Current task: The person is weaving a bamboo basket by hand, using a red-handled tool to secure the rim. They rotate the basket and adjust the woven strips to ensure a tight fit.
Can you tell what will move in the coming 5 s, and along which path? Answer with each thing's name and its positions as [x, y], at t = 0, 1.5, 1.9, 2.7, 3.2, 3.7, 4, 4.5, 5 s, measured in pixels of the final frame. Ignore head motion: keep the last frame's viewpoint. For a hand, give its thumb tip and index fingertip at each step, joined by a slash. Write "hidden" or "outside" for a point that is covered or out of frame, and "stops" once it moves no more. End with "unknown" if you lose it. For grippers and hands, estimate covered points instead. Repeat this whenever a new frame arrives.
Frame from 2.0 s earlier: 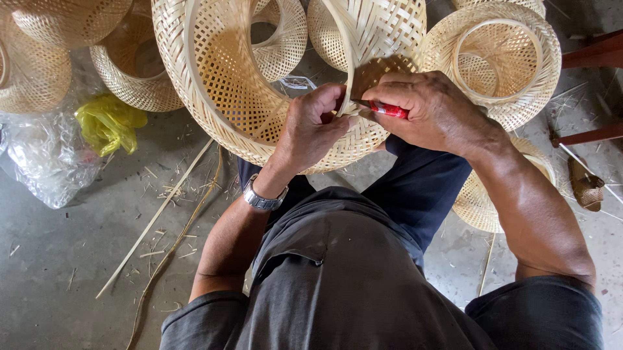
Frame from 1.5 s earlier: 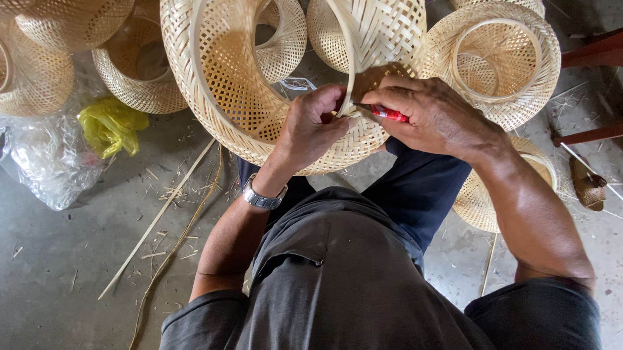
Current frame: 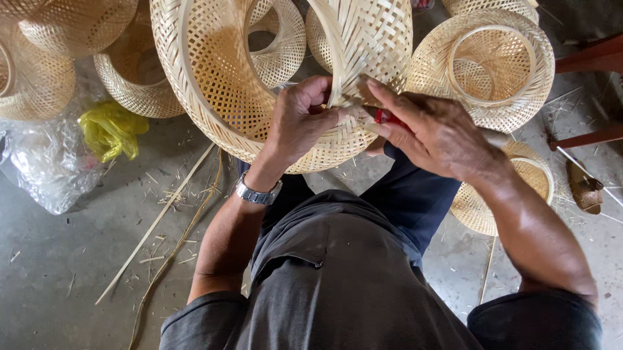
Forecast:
large woven bamboo basket: [282, 64] [285, 69] [268, 65] [278, 59] [283, 59] [264, 57] [262, 59] [261, 58] [252, 56]
red-handled knife tool: [399, 120] [434, 107] [426, 154] [405, 123] [409, 119] [413, 135] [415, 135] [415, 135] [405, 151]
left hand: [348, 108]/[350, 89] [337, 101]/[343, 82] [332, 96]/[337, 77] [332, 84]/[320, 100] [317, 88]/[325, 99] [333, 99]/[340, 74] [334, 101]/[341, 77] [333, 100]/[340, 77] [329, 97]/[333, 72]
right hand: [378, 130]/[374, 82] [362, 140]/[348, 90] [354, 157]/[343, 124] [373, 101]/[402, 57] [387, 96]/[407, 60] [381, 120]/[392, 72] [366, 119]/[386, 65] [361, 119]/[366, 69] [350, 132]/[338, 110]

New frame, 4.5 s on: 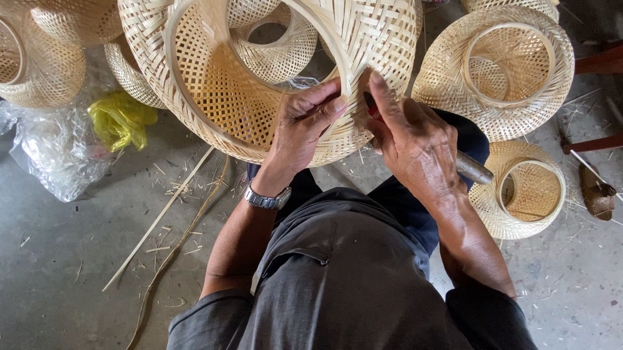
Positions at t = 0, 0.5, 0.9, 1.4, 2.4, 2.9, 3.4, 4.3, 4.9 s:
large woven bamboo basket: [270, 58] [261, 55] [258, 56] [257, 55] [253, 49] [258, 49] [262, 53] [269, 53] [300, 63]
red-handled knife tool: [426, 142] [415, 157] [401, 144] [413, 151] [421, 111] [424, 93] [441, 132] [440, 118] [439, 110]
left hand: [342, 103]/[351, 79] [339, 99]/[344, 73] [335, 96]/[340, 70] [337, 97]/[340, 70] [308, 78]/[315, 54] [301, 77]/[316, 60] [315, 81]/[326, 63] [316, 77]/[329, 59] [297, 71]/[313, 58]
right hand: [371, 122]/[379, 73] [359, 135]/[347, 113] [352, 126]/[384, 72] [353, 121]/[358, 81] [400, 108]/[413, 79] [407, 53]/[415, 34] [370, 122]/[364, 81] [389, 165]/[385, 159] [406, 95]/[431, 37]

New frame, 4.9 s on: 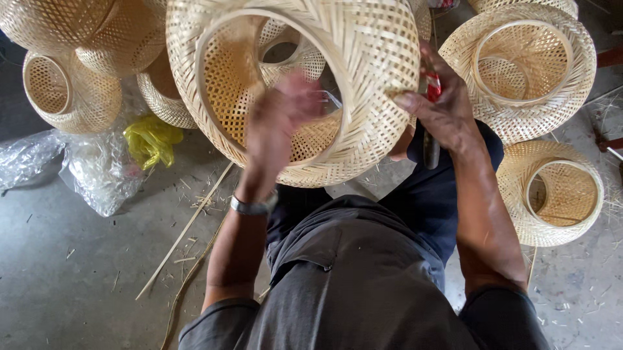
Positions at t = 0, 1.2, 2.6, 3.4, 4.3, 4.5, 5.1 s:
large woven bamboo basket: [292, 78] [260, 78] [252, 79] [250, 79] [253, 82] [254, 82] [275, 92]
red-handled knife tool: [431, 112] [408, 140] [394, 153] [407, 161] [392, 134] [409, 116] [384, 166]
left hand: [283, 87]/[303, 73] [290, 78]/[301, 43] [345, 129]/[298, 83] [348, 127]/[303, 87] [333, 126]/[290, 78] [334, 132]/[291, 82] [327, 132]/[314, 92]
right hand: [393, 100]/[420, 40] [377, 126]/[402, 78] [369, 151]/[392, 103] [363, 132]/[371, 101] [374, 130]/[387, 90] [388, 110]/[404, 81] [360, 151]/[388, 106]

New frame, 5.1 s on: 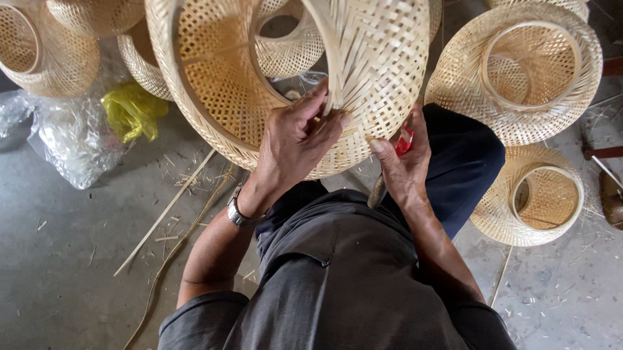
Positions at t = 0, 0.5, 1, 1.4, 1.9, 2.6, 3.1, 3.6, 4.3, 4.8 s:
large woven bamboo basket: [287, 68] [293, 77] stops
red-handled knife tool: [394, 160] [419, 187] [416, 183] [440, 142] [439, 139] [433, 138] [431, 146] [425, 148] stops
left hand: [342, 118]/[334, 72] [352, 134]/[339, 84] [354, 141]/[338, 89] [356, 143]/[342, 92] [357, 144]/[344, 93] [355, 145]/[351, 102] [352, 150]/[349, 107] [357, 150]/[351, 103] [355, 148]/[353, 104] [354, 144]/[354, 104]
right hand: [373, 142]/[405, 96] [382, 162]/[402, 126] [387, 162]/[392, 135] [392, 148]/[389, 120] [405, 142]/[378, 133] [398, 145]/[385, 134] [394, 152]/[381, 126] [387, 162]/[371, 136] [384, 163]/[372, 137] [383, 157]/[372, 135]

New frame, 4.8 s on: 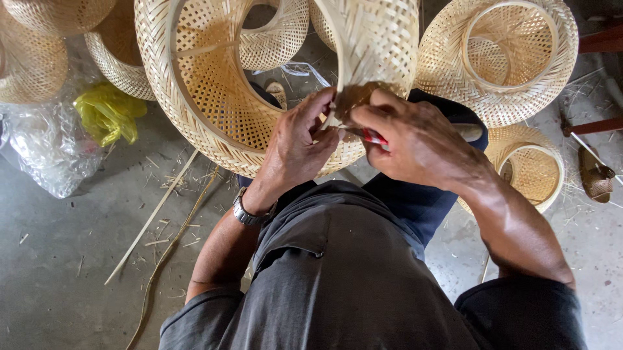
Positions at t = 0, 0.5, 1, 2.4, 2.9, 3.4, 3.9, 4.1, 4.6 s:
large woven bamboo basket: [276, 68] [270, 64] [265, 63] [252, 44] [239, 54] [253, 53] [251, 55] [245, 57] [205, 53]
red-handled knife tool: [409, 134] [409, 156] [417, 153] hidden hidden hidden [397, 162] [404, 159] [366, 164]
left hand: [341, 132]/[338, 91] [336, 126]/[327, 81] [337, 115]/[324, 95] [310, 33]/[325, 15] [304, 27]/[314, 19] [343, 123]/[330, 81] [340, 119]/[335, 83] [340, 116]/[333, 84] [332, 108]/[318, 81]
right hand: [371, 143]/[358, 122] [370, 136]/[381, 109] [370, 133]/[396, 96] [362, 122]/[394, 79] [378, 103]/[402, 57] [364, 99]/[397, 46] [409, 127]/[389, 126] [414, 128]/[398, 116] [356, 143]/[369, 92]

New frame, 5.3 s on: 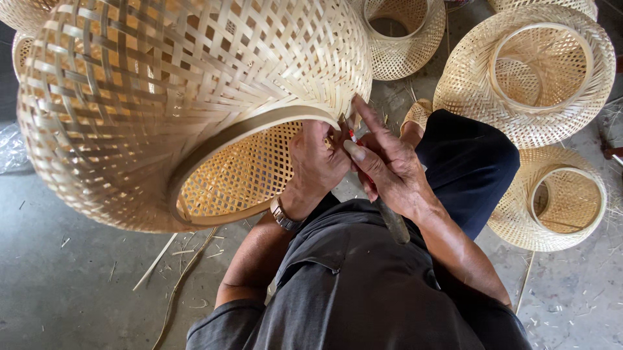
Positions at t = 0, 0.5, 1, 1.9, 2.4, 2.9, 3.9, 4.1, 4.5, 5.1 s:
large woven bamboo basket: [195, 105] [192, 113] [200, 91] [266, 97] [264, 101] [273, 101] [265, 100] [264, 100] [242, 102] [251, 103]
red-handled knife tool: [374, 182] [373, 173] [382, 167] [397, 157] [397, 157] [396, 161] [432, 153] [432, 153] [394, 147] [378, 173]
left hand: [355, 130]/[332, 108] [345, 128]/[336, 114] [341, 123]/[331, 100] [342, 133]/[334, 120] [341, 138]/[334, 118] [349, 145]/[342, 117] [357, 150]/[348, 128] [360, 150]/[351, 130] [351, 144]/[341, 112] [353, 162]/[348, 117]
right hand: [352, 152]/[358, 101] [352, 144]/[356, 105] [369, 133]/[366, 104] [390, 160]/[390, 117] [388, 160]/[390, 116] [388, 166]/[388, 119] [387, 157]/[381, 103] [386, 158]/[381, 104] [382, 150]/[384, 114] [362, 166]/[374, 118]

